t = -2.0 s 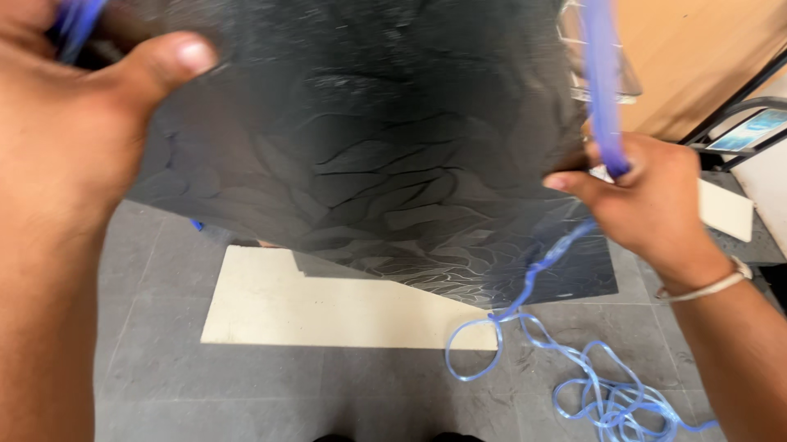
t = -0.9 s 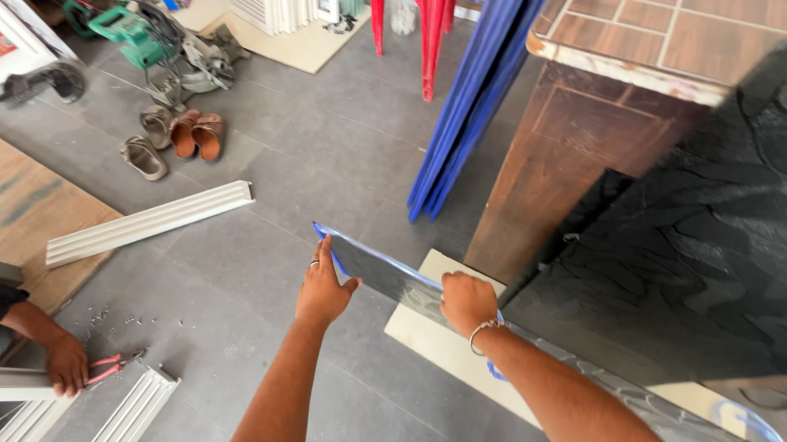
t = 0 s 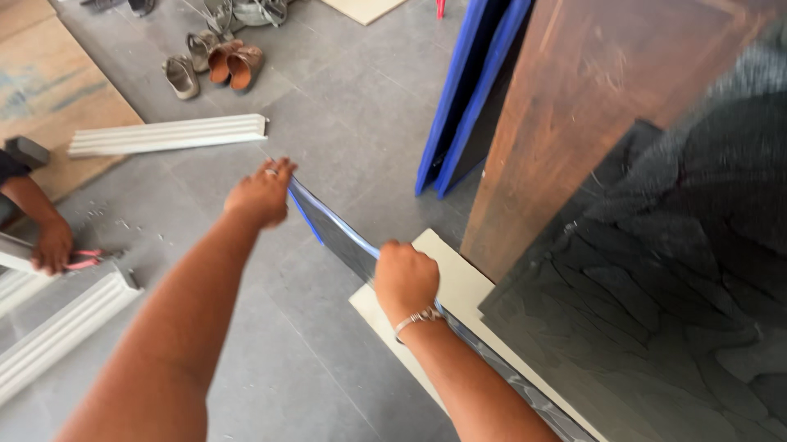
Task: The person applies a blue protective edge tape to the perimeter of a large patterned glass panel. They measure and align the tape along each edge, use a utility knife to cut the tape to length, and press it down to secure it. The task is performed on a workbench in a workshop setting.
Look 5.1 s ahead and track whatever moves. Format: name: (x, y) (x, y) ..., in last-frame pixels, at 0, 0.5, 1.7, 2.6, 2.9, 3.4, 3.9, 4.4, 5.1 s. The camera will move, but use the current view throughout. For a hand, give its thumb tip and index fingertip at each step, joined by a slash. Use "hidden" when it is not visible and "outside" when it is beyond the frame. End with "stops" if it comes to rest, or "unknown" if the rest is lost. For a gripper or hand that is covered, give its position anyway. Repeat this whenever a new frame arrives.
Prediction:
dark leaf-patterned glass panel: (461, 344) (409, 333) (473, 346) (469, 352) (474, 358) (479, 375) (510, 410) (510, 405) (504, 423)
translucent blue edge tape: (369, 249) (388, 250) (484, 264) (477, 271) (483, 280) (513, 329) (574, 359) (555, 368) (558, 403)
left hand: (288, 196)/(307, 144) (302, 204)/(306, 161) (333, 220)/(339, 176) (354, 246)/(368, 196) (351, 247)/(356, 207) (390, 270)/(395, 222) (399, 288)/(412, 232) (403, 308)/(426, 244) (444, 338)/(464, 289)
right hand: (386, 250)/(386, 252) (395, 267)/(401, 262) (615, 304)/(605, 303) (601, 305)/(593, 297) (585, 320)/(589, 315) (614, 402)/(626, 414) outside outside outside

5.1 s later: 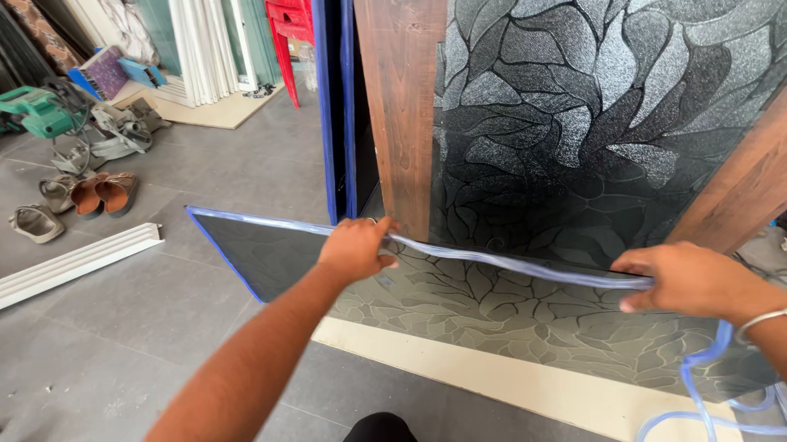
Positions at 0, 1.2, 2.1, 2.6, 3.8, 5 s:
dark leaf-patterned glass panel: (480, 307) (473, 293) (475, 306) (476, 306) (481, 295) (431, 291)
translucent blue edge tape: (504, 263) (501, 231) (522, 247) (530, 256) (562, 243) (618, 256)
left hand: (402, 265)/(399, 220) (387, 265)/(370, 221) (440, 269)/(432, 217) (456, 279)/(448, 232) (493, 272)/(495, 224) (548, 294)/(541, 243)
right hand: (603, 299)/(603, 265) (635, 215)/(635, 216) (650, 233)/(646, 233) (662, 263)/(676, 266) (693, 239)/(688, 236) outside

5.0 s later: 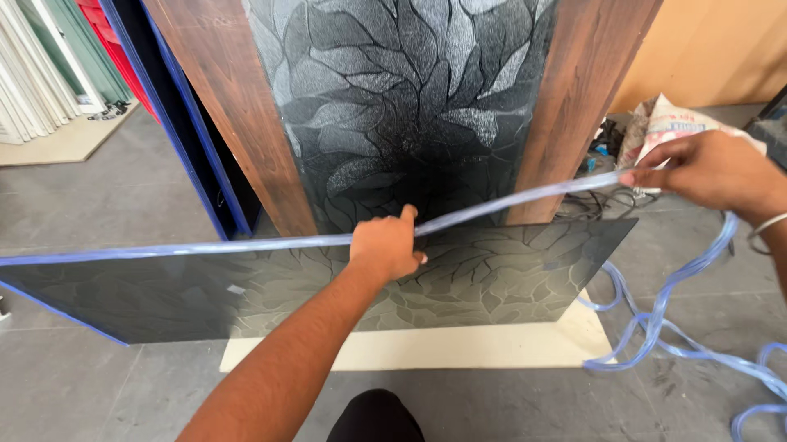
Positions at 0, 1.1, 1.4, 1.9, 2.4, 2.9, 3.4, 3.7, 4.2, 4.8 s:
dark leaf-patterned glass panel: (320, 289) (340, 285) (363, 286) (362, 286) (365, 287) (365, 290) (361, 289) stops
translucent blue edge tape: (473, 212) (506, 220) (538, 212) (553, 220) (584, 214) (603, 212) (598, 214) (626, 214) (620, 215) (568, 224)
left hand: (427, 261)/(412, 215) (465, 249)/(460, 205) (499, 253)/(494, 197) (530, 258)/(520, 204) (542, 246)/(555, 186) (579, 254)/(573, 202) (581, 250)/(570, 216) (603, 238)/(608, 199) (588, 248)/(598, 204) (529, 250)/(506, 212)
right hand: (600, 183)/(625, 180) (645, 203)/(653, 204) (669, 189)/(675, 185) (675, 207)/(669, 203) (657, 194)/(664, 185) (655, 208)/(661, 201) (658, 215)/(649, 204) (664, 218)/(653, 205) (654, 219)/(641, 210) (619, 230)/(608, 210)

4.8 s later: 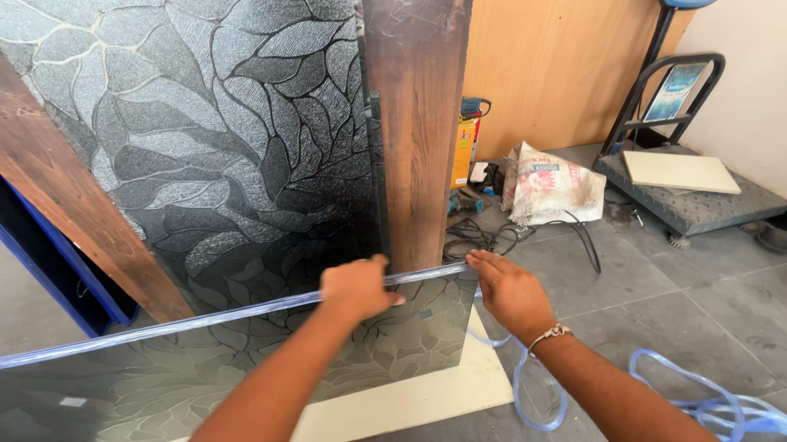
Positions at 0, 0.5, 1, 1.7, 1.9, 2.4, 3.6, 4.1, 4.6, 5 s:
dark leaf-patterned glass panel: (228, 368) (218, 368) (212, 372) (210, 371) (202, 369) (194, 368) (182, 377) (418, 279) (236, 353) (251, 362)
translucent blue edge tape: (437, 271) (401, 275) (375, 280) (358, 281) (342, 281) (328, 282) (303, 292) (419, 272) (432, 264) (472, 256)
dark flat knife blade: hidden hidden hidden hidden hidden hidden hidden outside outside (510, 272)
left hand: (406, 302)/(383, 266) (375, 305)/(351, 277) (378, 305)/(354, 278) (373, 301)/(356, 255) (339, 302)/(321, 254) (300, 320)/(304, 274) (277, 319)/(265, 283) (380, 273)/(355, 272) (420, 267)/(401, 274) (467, 253)/(458, 251)
right hand: (479, 272)/(467, 254) (440, 289)/(428, 261) (416, 303)/(390, 267) (393, 315)/(366, 271) (393, 316)/(358, 267) (385, 310)/(356, 270) (373, 318)/(336, 275) (490, 85)/(486, 55) outside (515, 276)/(521, 264)

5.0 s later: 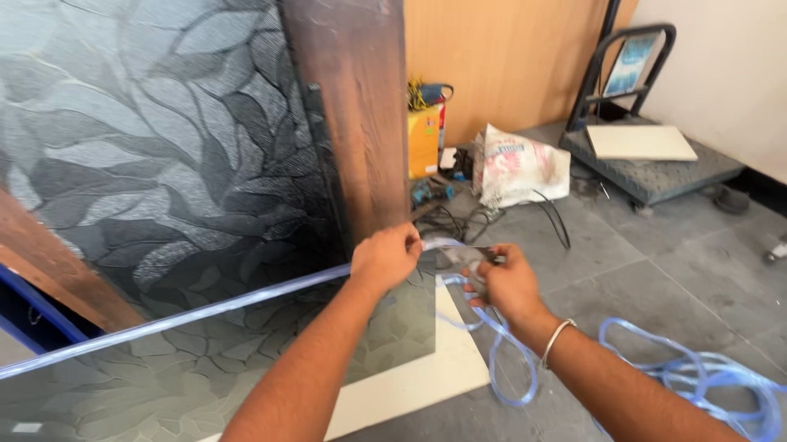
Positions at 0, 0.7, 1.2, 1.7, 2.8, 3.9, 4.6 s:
dark leaf-patterned glass panel: (209, 374) (239, 375) (241, 372) (228, 369) (216, 383) (221, 374) (220, 377)
translucent blue edge tape: (433, 244) (446, 255) (445, 255) (443, 253) (443, 265) (446, 261) (437, 260)
dark flat knife blade: (473, 257) (445, 273) (446, 272) (455, 264) (448, 252) (468, 250) (462, 257)
left hand: (427, 242)/(419, 240) (430, 262)/(424, 253) (430, 261)/(426, 253) (436, 261)/(428, 256) stops
right hand: (479, 260)/(485, 247) (446, 289)/(452, 270) (445, 290)/(451, 271) (455, 273)/(459, 261) (450, 264)/(458, 258) (460, 262)/(452, 241) (465, 260)/(469, 246)

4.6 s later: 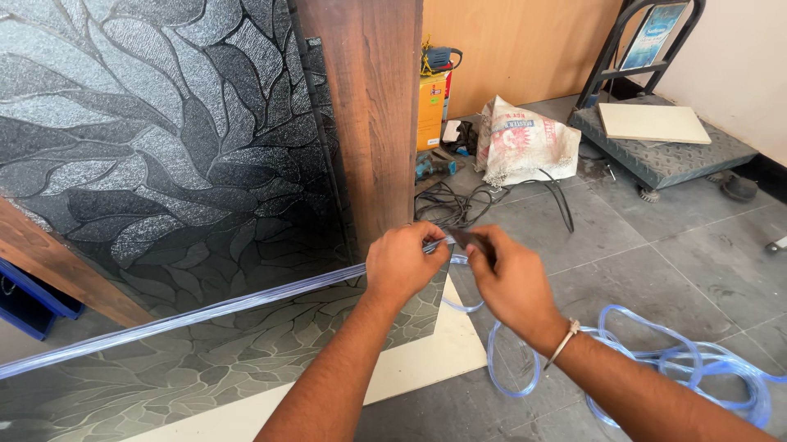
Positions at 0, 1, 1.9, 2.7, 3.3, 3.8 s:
translucent blue edge tape: (443, 243) (444, 248) (447, 248) (452, 254) stops
right hand: (474, 246)/(478, 231) (468, 252)/(476, 242) (462, 248)/(472, 238) (468, 253)/(475, 243) (461, 247)/(466, 243) (465, 252)/(471, 249)

